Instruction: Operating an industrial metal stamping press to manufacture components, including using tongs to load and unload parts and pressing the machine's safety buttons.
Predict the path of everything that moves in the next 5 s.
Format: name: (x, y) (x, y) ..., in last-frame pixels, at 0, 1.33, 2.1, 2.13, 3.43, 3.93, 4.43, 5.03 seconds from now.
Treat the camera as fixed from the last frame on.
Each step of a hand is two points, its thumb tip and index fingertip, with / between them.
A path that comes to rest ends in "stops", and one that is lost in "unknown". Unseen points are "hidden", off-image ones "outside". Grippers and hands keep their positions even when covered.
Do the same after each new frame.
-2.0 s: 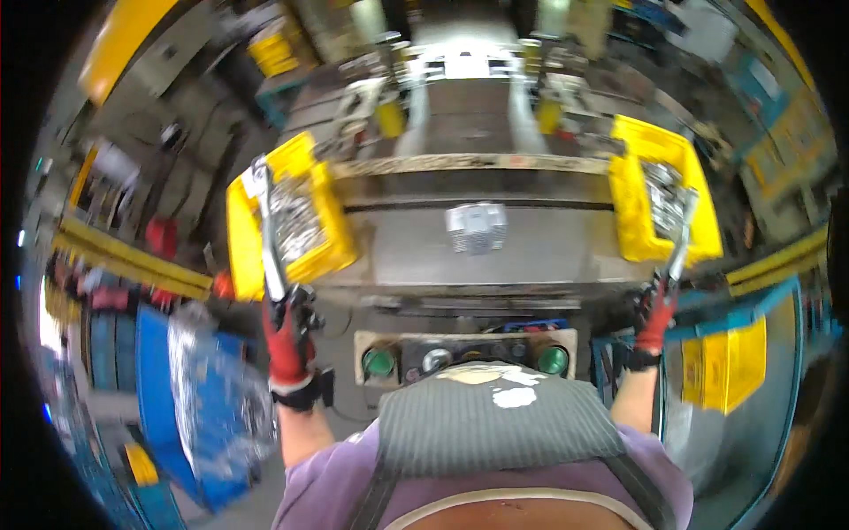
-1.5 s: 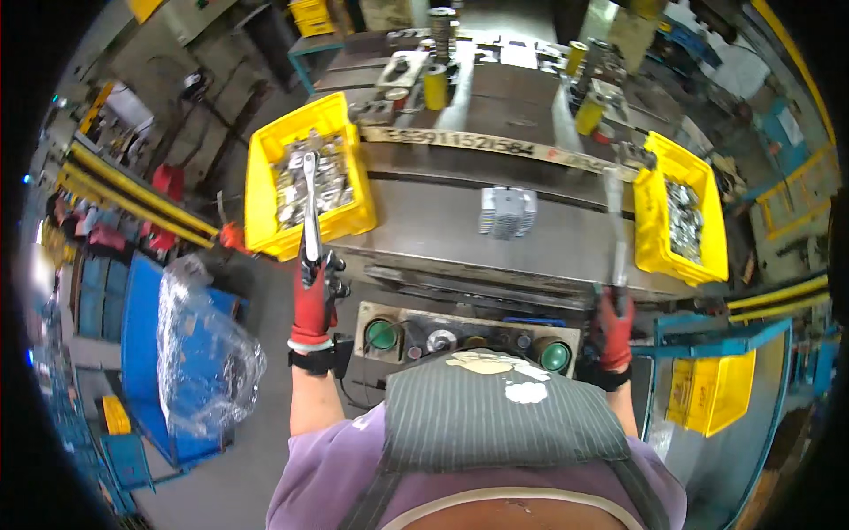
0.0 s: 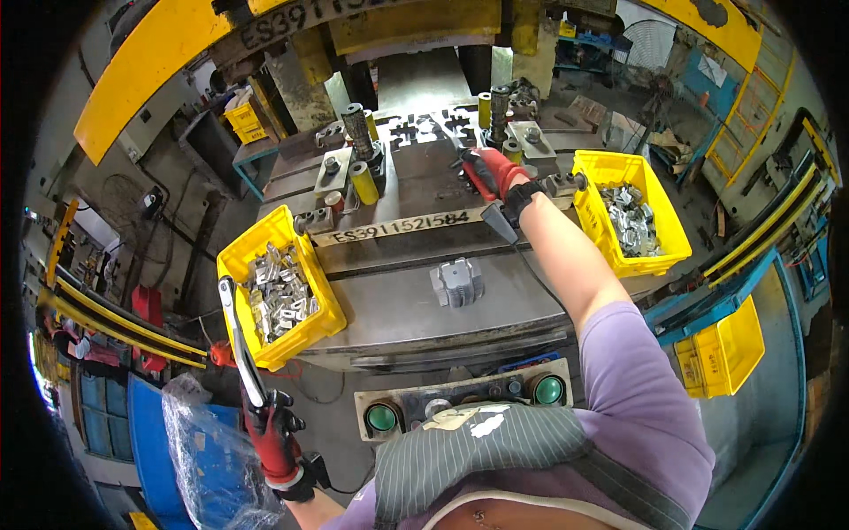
long metal tongs: (243, 351) (351, 400) (333, 416) (336, 414) (401, 148) (419, 208) (285, 348) (360, 320)
long metal tongs: (455, 143) (573, 362) (587, 352) (580, 347) (620, 272) (652, 256) (618, 267) (491, 307)
small stamped metal bracket: hidden hidden hidden hidden (411, 126) (437, 161) (264, 308) hidden
small stamped metal bracket: hidden hidden hidden hidden (612, 232) (650, 214) hidden hidden
left hand: (272, 404)/(257, 387) (376, 419)/(360, 410) (355, 441)/(342, 429) (353, 445)/(338, 432) (406, 167)/(405, 162) (407, 266)/(408, 250) (306, 374)/(296, 362) (373, 362)/(365, 341)
right hand: (467, 147)/(464, 160) (561, 390)/(565, 383) (577, 394)/(586, 375) (574, 394)/(583, 371) (614, 316)/(620, 305) (638, 293)/(647, 279) (610, 298)/(606, 292) (518, 359)/(518, 328)

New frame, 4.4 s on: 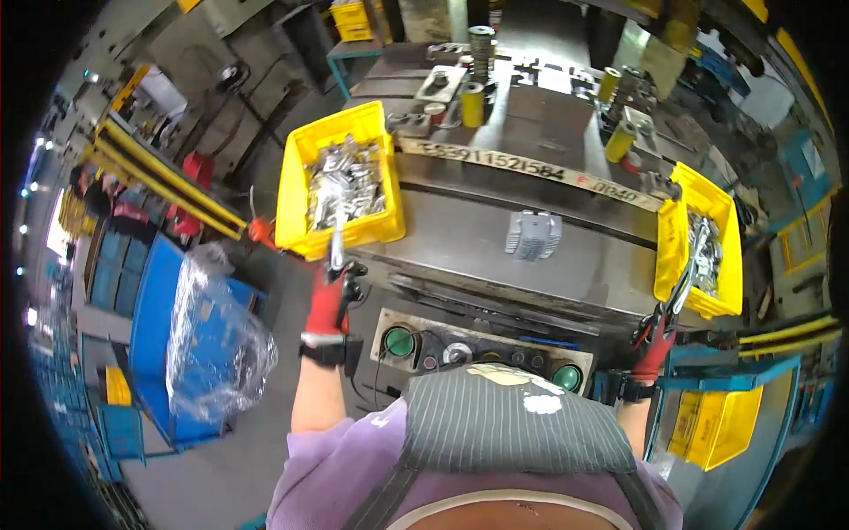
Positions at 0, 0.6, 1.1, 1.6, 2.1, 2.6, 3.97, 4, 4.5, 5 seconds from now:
long metal tongs: (338, 236) (427, 233) (415, 234) (404, 248) (383, 297) (375, 312) (393, 301) (399, 295) (455, 230) (533, 86)
long metal tongs: (681, 289) (559, 270) (591, 101) (579, 104) (627, 229) (595, 359) (611, 274) (607, 248) (589, 91) (650, 238)
flat metal blank: (535, 231) (534, 225) (570, 69) (557, 76) (566, 72) (566, 72) (566, 72) (566, 72) hidden hidden
small stamped metal bracket: hidden hidden hidden hidden hidden hidden hidden hidden (575, 61) (648, 187)
left hand: (350, 269)/(344, 254) (424, 280)/(423, 256) (412, 280)/(405, 254) (405, 293)/(400, 272) (378, 340)/(372, 322) (390, 341)/(384, 338) (390, 344)/(381, 320) (398, 337)/(389, 312) (451, 281)/(441, 240) (530, 99)/(531, 94)
right hand: (662, 314)/(661, 307) (564, 332)/(576, 302) (588, 131)/(594, 118) (596, 110)/(588, 124) (616, 286)/(622, 271) (573, 379)/(577, 376) (593, 339)/(611, 314) (591, 312)/(612, 282) (585, 109)/(588, 109) (636, 298)/(640, 291)

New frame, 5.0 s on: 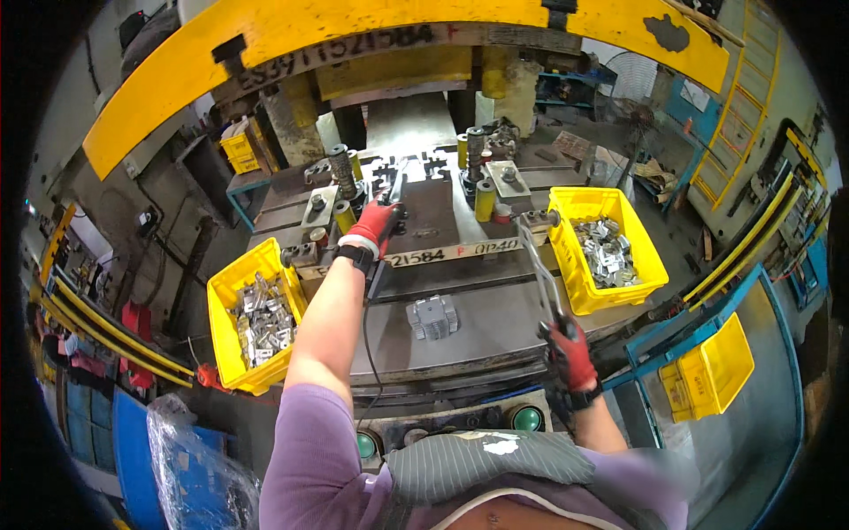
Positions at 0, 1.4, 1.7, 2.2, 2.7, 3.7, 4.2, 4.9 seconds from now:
long metal tongs: (397, 185) (316, 350) (346, 353) (320, 362) (299, 358) (332, 424) (332, 423) (340, 417)
long metal tongs: (541, 274) (480, 331) (470, 310) (440, 182) (432, 181) (544, 389) (546, 388) (529, 338)
flat metal blank: (432, 314) (432, 314) (428, 271) (414, 169) (407, 167) (414, 165) stops
left hand: (396, 199)/(397, 193) (330, 391)/(322, 373) (355, 391)/(341, 364) (339, 402)/(322, 378) (320, 397)/(305, 377) (357, 446)/(340, 439) (356, 446)/(347, 438) (348, 454)/(333, 436)
right hand: (550, 330)/(552, 322) (505, 386)/(508, 360) (497, 368)/(498, 339) (447, 201)/(459, 188) (447, 191)/(446, 204) (536, 418)/(547, 406) (537, 418)/(552, 404) (537, 381)/(547, 356)

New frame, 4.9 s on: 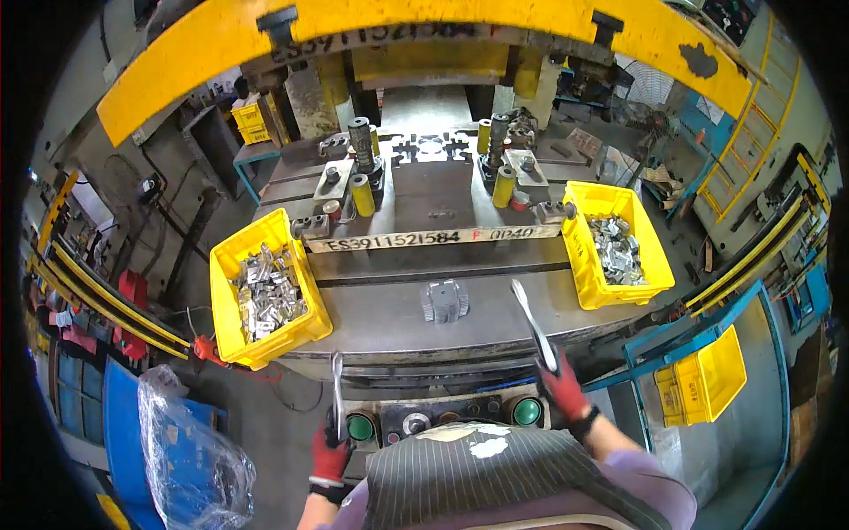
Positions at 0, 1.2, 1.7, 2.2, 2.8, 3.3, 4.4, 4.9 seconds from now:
long metal tongs: (338, 397) (415, 166) (398, 250) (268, 343) (358, 325) (214, 361) (320, 366) (324, 389)
long metal tongs: (536, 327) (602, 287) (637, 285) (606, 300) (483, 300) (452, 155) (469, 159) (571, 384)
flat metal blank: (444, 298) (444, 298) (444, 298) (444, 298) (446, 263) (428, 144) (440, 145) (430, 145)
small stamped metal bracket: hidden (425, 144) (418, 207) (260, 308) hidden hidden hidden hidden
small stamped metal bracket: hidden (592, 248) (637, 247) hidden hidden hidden hidden hidden
left hand: (345, 436)/(331, 417) (415, 170)/(416, 167) (387, 297)/(382, 267) (278, 372)/(273, 358) (361, 368)/(350, 339) (232, 413)/(214, 386) (341, 410)/(323, 385) (339, 431)/(329, 425)
right hand: (541, 372)/(551, 347) (596, 331)/(601, 320) (622, 315)/(624, 311) (594, 325)/(590, 318) (498, 356)/(504, 325) (456, 177)/(471, 166) (478, 175)/(476, 187) (554, 414)/(563, 411)

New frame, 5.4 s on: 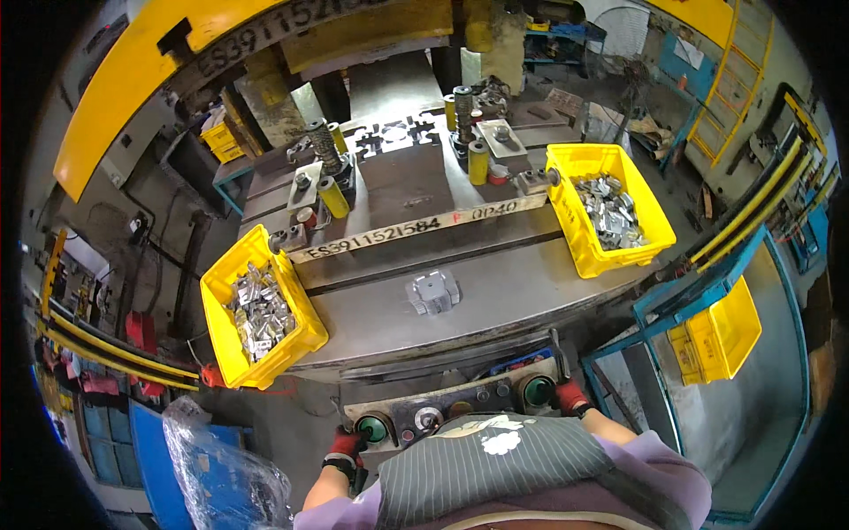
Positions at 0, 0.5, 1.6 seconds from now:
long metal tongs: (340, 413) (335, 419) (360, 311)
long metal tongs: (558, 356) (553, 356) (431, 127)
left hand: (368, 431)/(353, 425) (364, 435)/(357, 431) (365, 361)/(350, 331)
right hand: (548, 385)/(552, 385) (544, 390)/(544, 384) (446, 164)/(443, 157)

